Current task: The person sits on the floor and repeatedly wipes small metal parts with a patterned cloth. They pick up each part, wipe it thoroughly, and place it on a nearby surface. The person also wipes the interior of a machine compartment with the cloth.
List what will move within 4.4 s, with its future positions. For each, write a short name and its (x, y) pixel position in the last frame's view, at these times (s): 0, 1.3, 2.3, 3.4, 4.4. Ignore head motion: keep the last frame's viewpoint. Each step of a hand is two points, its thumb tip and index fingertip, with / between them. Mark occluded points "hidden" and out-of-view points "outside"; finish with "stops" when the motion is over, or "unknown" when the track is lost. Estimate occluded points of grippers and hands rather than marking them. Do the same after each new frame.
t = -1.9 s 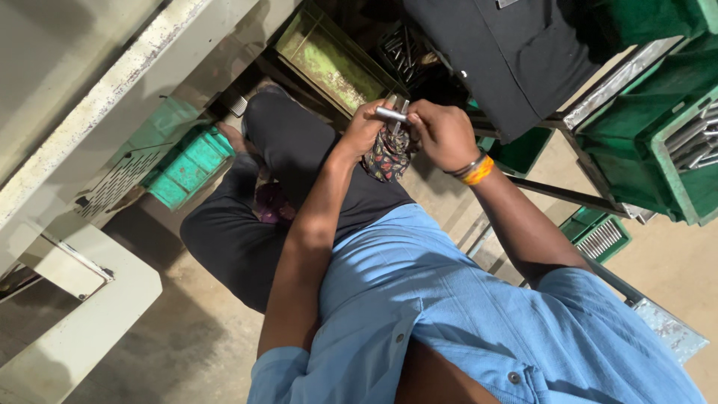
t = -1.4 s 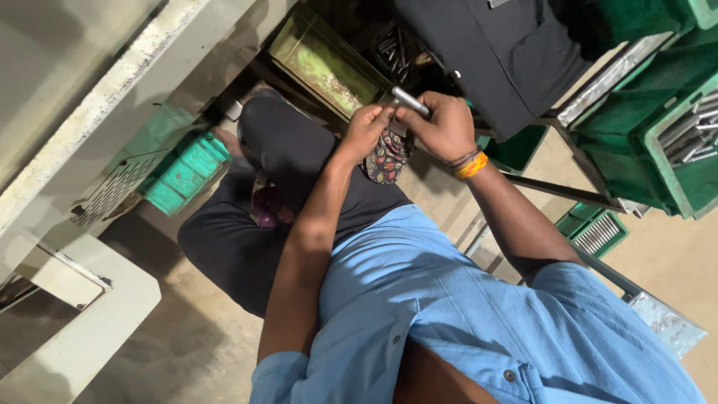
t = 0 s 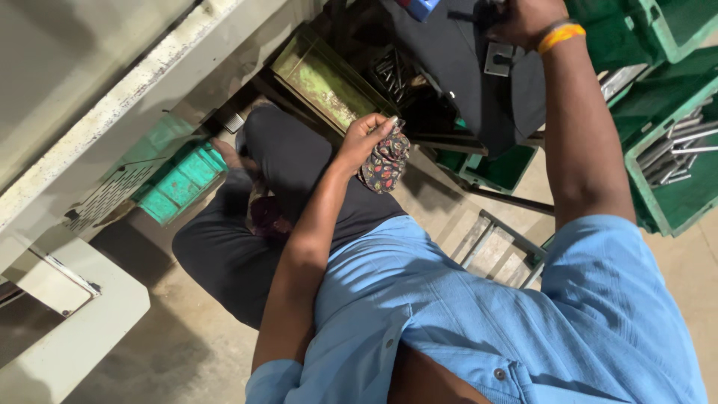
dark floral patterned cloth: (385, 163) (384, 163) (384, 168) (379, 177) (374, 167)
shiny cylindrical metal pin: (468, 17) (387, 114) (388, 127) (384, 142) (386, 137)
slotted square metal gauge: (489, 15) (385, 123) (387, 120) (384, 130) (384, 121)
left hand: (390, 125)/(391, 133) (372, 120)/(386, 120) (381, 127)/(394, 125) (372, 120)/(388, 129) (374, 100)/(379, 116)
right hand: (491, 34)/(506, 11) (405, 117)/(398, 110) (403, 124)/(399, 134) (381, 156)/(399, 149) (373, 143)/(386, 146)

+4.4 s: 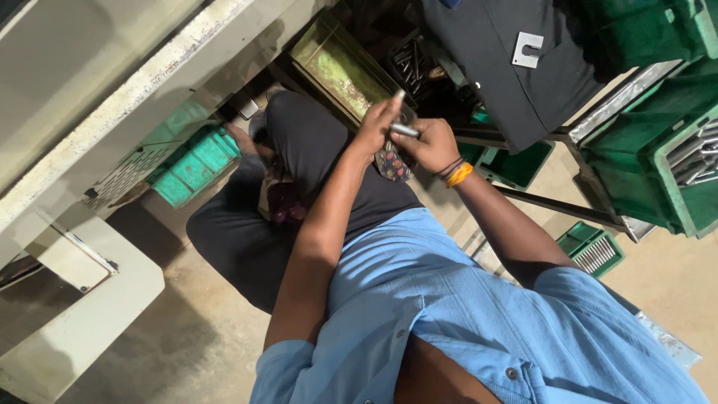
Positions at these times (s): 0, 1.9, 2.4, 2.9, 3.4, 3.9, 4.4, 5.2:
dark floral patterned cloth: (392, 162) (409, 139) (412, 146) (403, 137) (361, 147) (281, 219) (233, 215) (238, 193)
slotted square metal gauge: (405, 117) (510, 25) stops
left hand: (398, 95)/(401, 111) (406, 93)/(404, 107) (412, 102)/(414, 111) (391, 93)/(402, 100) (312, 124)/(338, 98) (235, 202)/(236, 178) (237, 190)/(240, 169) (219, 198)/(237, 180)

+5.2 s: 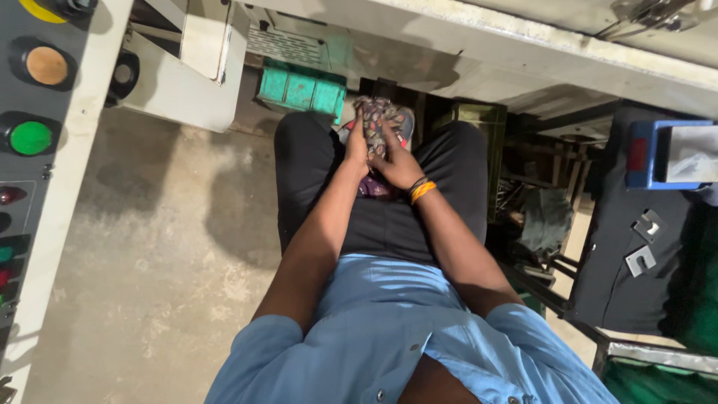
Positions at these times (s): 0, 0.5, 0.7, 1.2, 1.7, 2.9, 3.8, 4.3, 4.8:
dark floral patterned cloth: (378, 123) (394, 116) (393, 119) (391, 133) (397, 123) (394, 132) (389, 124) (386, 127) (381, 131)
left hand: (361, 112)/(381, 116) (390, 125)/(390, 111) (389, 125)/(382, 105) (388, 125)/(388, 123) (390, 122)/(402, 119) (390, 124)/(379, 120) (387, 115)/(390, 116) (385, 109)/(394, 118) (378, 109)/(386, 116)
right hand: (372, 160)/(386, 121) (383, 148)/(407, 115) (386, 143)/(408, 116) (386, 146)/(408, 128) (387, 140)/(405, 125) (391, 141)/(403, 128) (383, 135)/(398, 113) (378, 130)/(386, 120) (372, 132)/(385, 123)

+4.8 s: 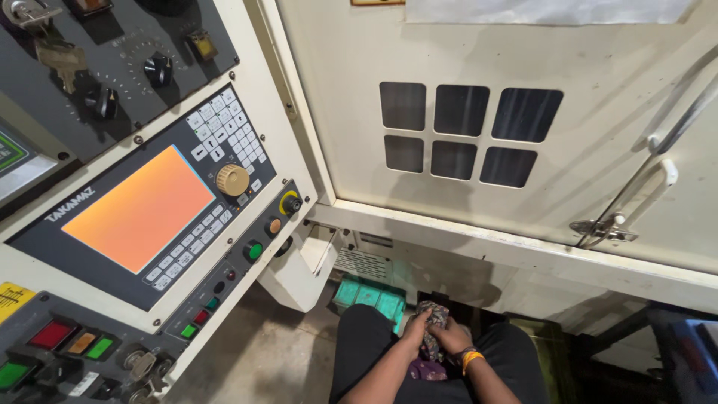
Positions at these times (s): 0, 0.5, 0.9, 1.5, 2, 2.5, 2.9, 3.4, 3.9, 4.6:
dark floral patterned cloth: (433, 323) (431, 326) (435, 324) (434, 315) (439, 318) (434, 312) (433, 313) (433, 313) (429, 308) (424, 309)
left hand: (430, 304)/(437, 311) (430, 309)/(437, 315) (431, 309)/(433, 313) (432, 300)/(433, 307) (433, 310)/(430, 315) (433, 305)/(428, 311) (431, 303)/(426, 309) (431, 303)/(424, 306) (429, 303)/(418, 302) (433, 314)/(423, 308)
right hand: (425, 322)/(437, 318) (426, 327)/(436, 318) (430, 327)/(442, 315) (427, 314)/(434, 303) (435, 325)/(440, 316) (436, 320)/(435, 318) (439, 315)/(435, 314) (438, 316)/(436, 314) (437, 319)/(438, 313) (427, 335)/(431, 330)

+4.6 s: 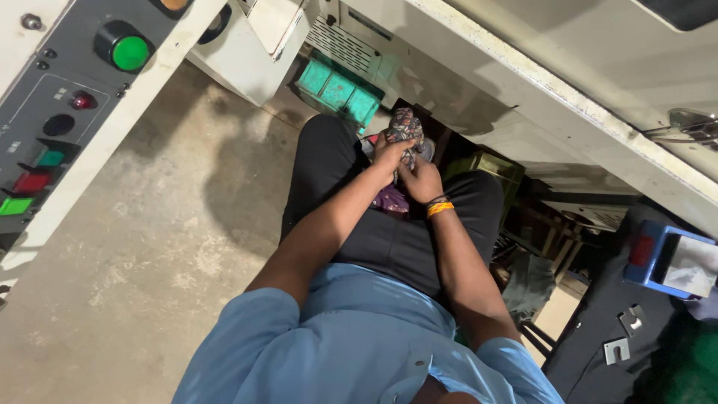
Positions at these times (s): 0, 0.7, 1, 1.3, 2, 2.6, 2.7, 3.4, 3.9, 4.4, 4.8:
dark floral patterned cloth: (405, 134) (417, 138) (421, 142) (427, 151) (419, 146) stops
left hand: (413, 142)/(403, 130) (413, 140)/(419, 139) (429, 149)/(431, 141) (434, 160)/(428, 142) (428, 149)/(426, 145) stops
right hand: (400, 165)/(405, 159) (402, 168)/(426, 128) (425, 158)/(442, 129) (450, 141)/(429, 137) (439, 142)/(425, 139) stops

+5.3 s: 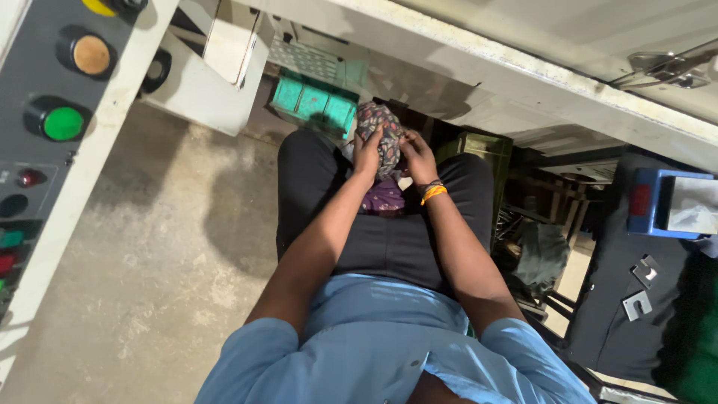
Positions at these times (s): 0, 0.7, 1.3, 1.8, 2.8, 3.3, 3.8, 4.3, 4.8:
dark floral patterned cloth: (380, 132) (398, 148) (395, 150) (397, 148) (406, 153) (400, 153) (396, 152) stops
left hand: (382, 128)/(382, 124) (391, 138)/(396, 140) (389, 135)/(393, 138) (390, 135)/(394, 140) (400, 140)/(402, 144) (395, 142)/(396, 143) (391, 140)/(392, 141) (389, 139)/(388, 141) (373, 132)/(387, 136)
right hand: (404, 141)/(402, 133) (398, 149)/(397, 141) (395, 146)/(392, 150) (397, 147)/(396, 145) (407, 151)/(411, 147) (402, 152)/(405, 151) (397, 150)/(404, 145) (396, 150)/(402, 148) (395, 153)/(398, 148)

